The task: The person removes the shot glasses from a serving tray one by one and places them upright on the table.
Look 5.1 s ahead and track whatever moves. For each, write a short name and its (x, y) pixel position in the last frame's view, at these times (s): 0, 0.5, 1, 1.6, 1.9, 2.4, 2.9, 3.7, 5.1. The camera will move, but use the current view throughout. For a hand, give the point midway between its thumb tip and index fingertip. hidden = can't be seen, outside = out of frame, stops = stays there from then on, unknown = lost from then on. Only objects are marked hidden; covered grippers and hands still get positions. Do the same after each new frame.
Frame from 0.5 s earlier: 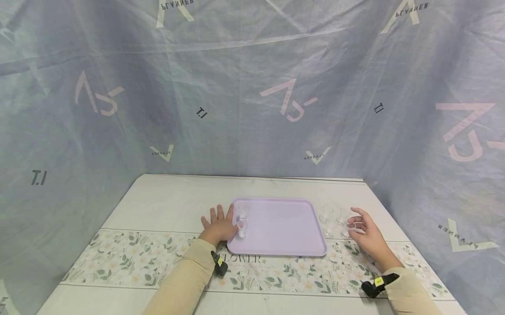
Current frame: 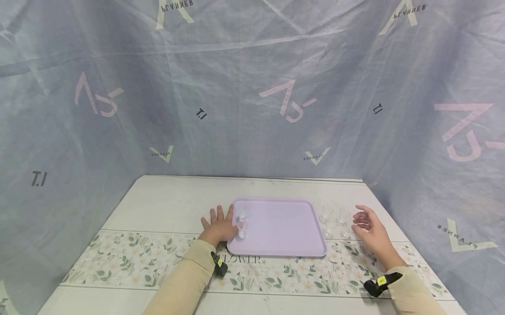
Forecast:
clear shot glass: (242, 213) (242, 213) (242, 213) (242, 213) (242, 213) (242, 213) (242, 213) (243, 214) (273, 218)
right hand: (356, 216) (340, 199) (306, 193) (276, 197) (267, 199) (254, 201) (247, 205) (247, 205) (275, 208)

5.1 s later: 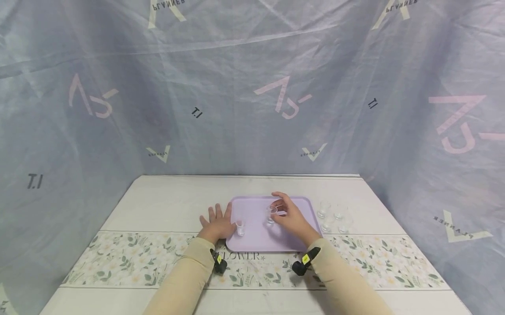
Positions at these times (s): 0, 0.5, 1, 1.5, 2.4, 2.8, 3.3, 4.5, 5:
clear shot glass: (271, 215) (287, 218) (302, 225) (315, 228) (331, 233) (332, 235) (333, 238) (333, 243) (333, 243)
right hand: (272, 205) (289, 208) (303, 214) (316, 218) (332, 222) (335, 224) (335, 228) (331, 218) (293, 209)

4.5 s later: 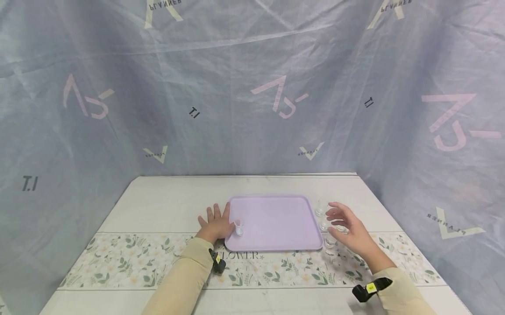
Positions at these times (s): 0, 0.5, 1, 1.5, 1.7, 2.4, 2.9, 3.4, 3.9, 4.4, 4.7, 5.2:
clear shot glass: (238, 227) (238, 227) (238, 227) (239, 227) (240, 227) (239, 226) (244, 226) (260, 226) (282, 226) (301, 223) (310, 222) (326, 223)
right hand: (329, 217) (291, 208) (254, 212) (239, 219) (238, 219) (237, 218) (242, 215) (258, 215) (280, 215) (300, 211) (309, 210) (326, 210)

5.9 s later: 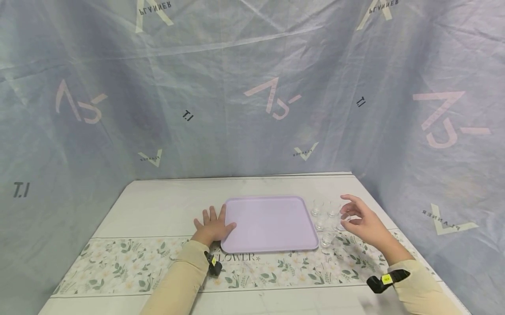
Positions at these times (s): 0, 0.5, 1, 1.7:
clear shot glass: (342, 222) (347, 226) (346, 234) (346, 238)
right hand: (342, 210) (347, 214) (347, 222) (346, 228)

